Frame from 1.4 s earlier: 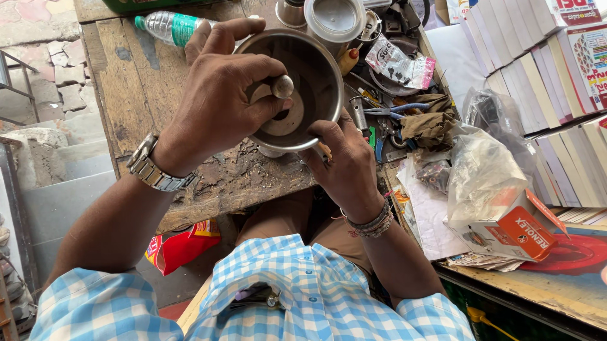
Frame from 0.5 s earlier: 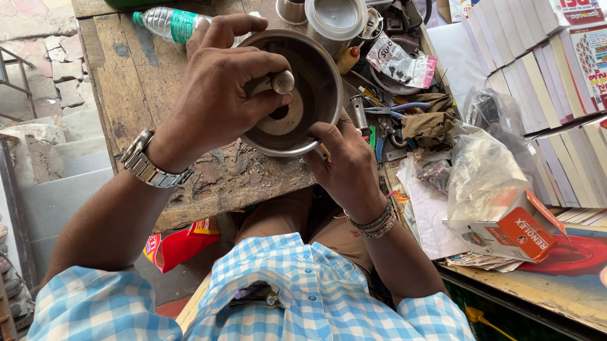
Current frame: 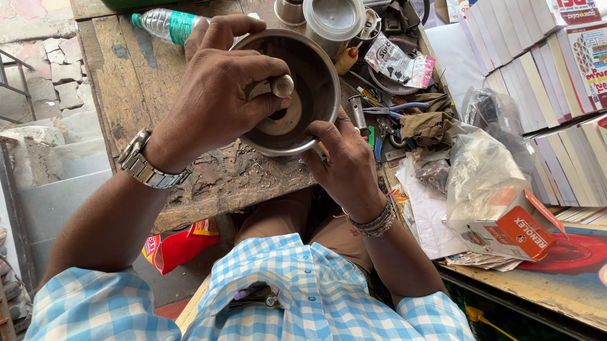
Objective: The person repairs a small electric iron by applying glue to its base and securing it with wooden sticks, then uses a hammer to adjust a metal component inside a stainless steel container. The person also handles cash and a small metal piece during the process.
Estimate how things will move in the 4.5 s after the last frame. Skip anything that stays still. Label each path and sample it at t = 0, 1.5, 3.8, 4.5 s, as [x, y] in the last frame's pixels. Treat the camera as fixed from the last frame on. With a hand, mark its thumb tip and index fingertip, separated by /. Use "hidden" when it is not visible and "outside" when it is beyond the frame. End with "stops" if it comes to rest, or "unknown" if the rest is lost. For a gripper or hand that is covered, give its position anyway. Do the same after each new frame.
stainless steel mixer jar: [285, 93] [280, 85] [278, 78] [285, 88]
steel punch rod: [282, 89] [282, 81] [278, 68] [286, 86]
right hand: [299, 149]/[310, 127] [316, 132]/[330, 122] [529, 139]/[577, 100] [321, 148]/[325, 140]

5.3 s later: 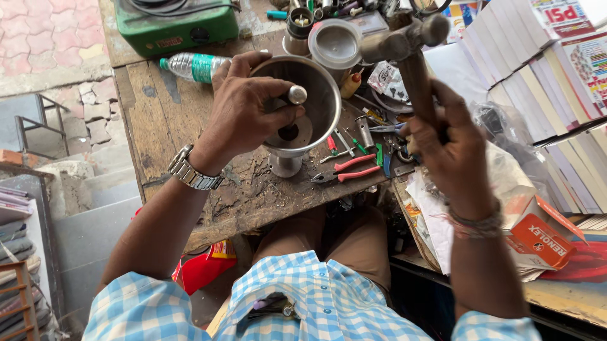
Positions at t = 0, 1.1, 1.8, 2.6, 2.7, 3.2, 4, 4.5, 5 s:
stainless steel mixer jar: [292, 106] [296, 126] [295, 118] [295, 106] [295, 106] [295, 106] [202, 104] [212, 105] [103, 114]
steel punch rod: [296, 98] [298, 122] [299, 116] [245, 65] [170, 79] [277, 159] [188, 172] [136, 153] [94, 194]
ball-peen hammer with wooden handle: [417, 81] [426, 106] [418, 102] [410, 108] [386, 126] [338, 156] [350, 154] stops
left hand: [302, 117]/[300, 95] [300, 132]/[300, 115] [300, 129]/[301, 112] [259, 88]/[254, 78] [186, 91]/[180, 76] [288, 157]/[277, 131] [140, 130]/[172, 134] [134, 143]/[166, 140] [64, 160]/[75, 179]
right hand: [412, 125]/[428, 93] [425, 150]/[450, 124] [421, 146]/[446, 119] [403, 145]/[419, 123] [382, 156]/[391, 139] [342, 164]/[349, 153] [286, 154]/[289, 133] [267, 156]/[278, 142] [332, 138]/[329, 124]

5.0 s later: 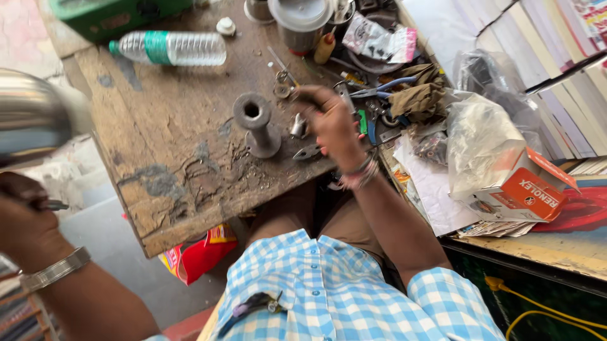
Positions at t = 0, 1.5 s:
stainless steel mixer jar: [36, 116] [204, 116]
steel punch rod: [49, 205] [299, 166]
left hand: [4, 173]/[23, 191] [293, 207]/[299, 184]
right hand: [298, 112]/[292, 97] [299, 165]/[288, 168]

